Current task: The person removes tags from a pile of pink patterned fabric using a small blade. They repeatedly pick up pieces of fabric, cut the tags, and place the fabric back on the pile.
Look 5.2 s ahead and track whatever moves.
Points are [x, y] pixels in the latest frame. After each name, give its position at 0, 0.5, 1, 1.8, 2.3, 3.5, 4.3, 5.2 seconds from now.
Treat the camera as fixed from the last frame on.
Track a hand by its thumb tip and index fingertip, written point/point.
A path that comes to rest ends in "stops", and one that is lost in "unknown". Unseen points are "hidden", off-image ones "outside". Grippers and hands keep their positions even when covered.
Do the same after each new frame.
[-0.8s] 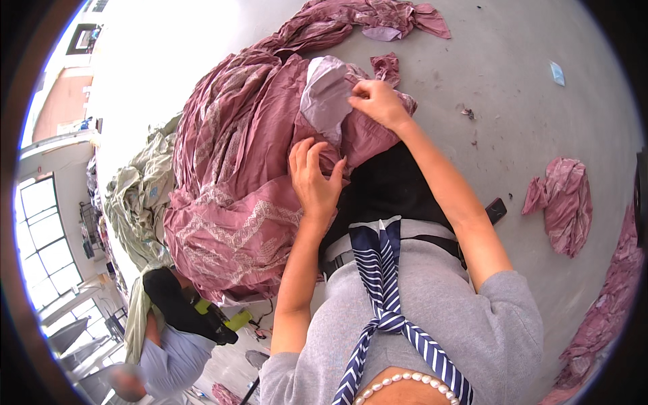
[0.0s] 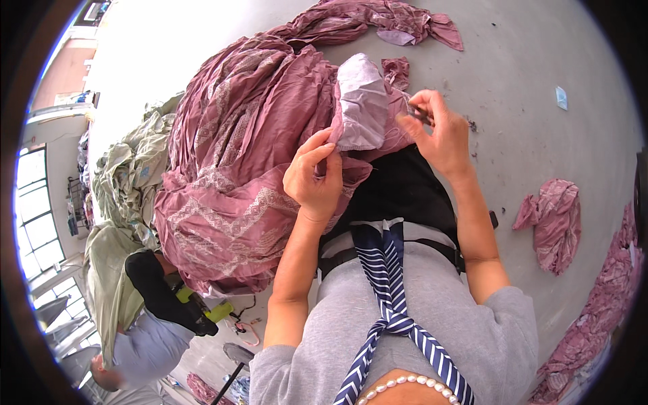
pink patterned shirt with lilac collar lining: [364, 116] [364, 109] [359, 111] [364, 109] [360, 106] [362, 119] [361, 129] [381, 152]
small black thread snips: [419, 114] [381, 126] [382, 127] [370, 131] [371, 122] [387, 127] [421, 90] [356, 218]
left hand: [332, 146]/[326, 144] [334, 148]/[333, 147] [340, 150]/[341, 150] [338, 149]/[341, 149] [340, 149]/[333, 142] [354, 152]/[357, 142] [331, 139]/[334, 134] [341, 163]/[341, 154]
right hand: [401, 116]/[411, 108] [362, 131]/[375, 124] [366, 123]/[378, 118] [359, 139]/[373, 130] [356, 120]/[357, 108] [375, 134]/[384, 121] [399, 88]/[402, 87] [354, 219]/[349, 208]

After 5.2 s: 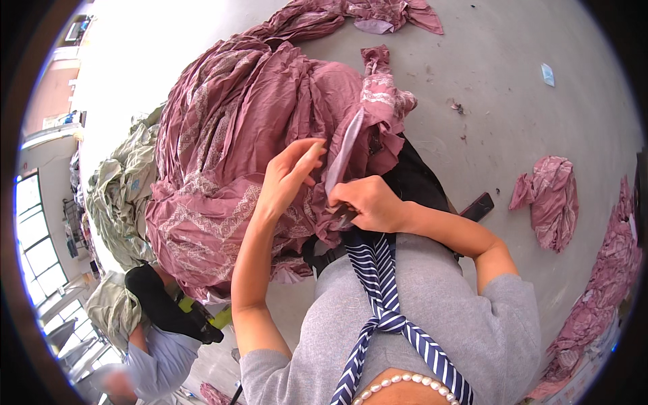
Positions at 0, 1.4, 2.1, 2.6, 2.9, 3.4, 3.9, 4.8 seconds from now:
pink patterned shirt with lilac collar lining: [362, 142] [354, 147] [347, 139] [330, 132] [329, 145] [330, 144] [327, 150] [322, 144]
small black thread snips: [343, 211] [355, 115] [372, 128] [353, 168] [352, 227] [346, 138] [348, 127] [346, 135]
left hand: [322, 156]/[323, 147] [330, 137]/[330, 134] [322, 140]/[311, 128] [274, 138]/[282, 122] [274, 143]/[283, 127] [280, 147]/[286, 132] [272, 146]/[292, 132] [278, 162]/[287, 147]
right hand: [343, 212]/[335, 201] [352, 121]/[362, 109] [368, 130]/[372, 120] [346, 161]/[341, 147] [343, 210]/[338, 196] [350, 146]/[359, 134] [334, 142]/[334, 119] [347, 145]/[357, 127]

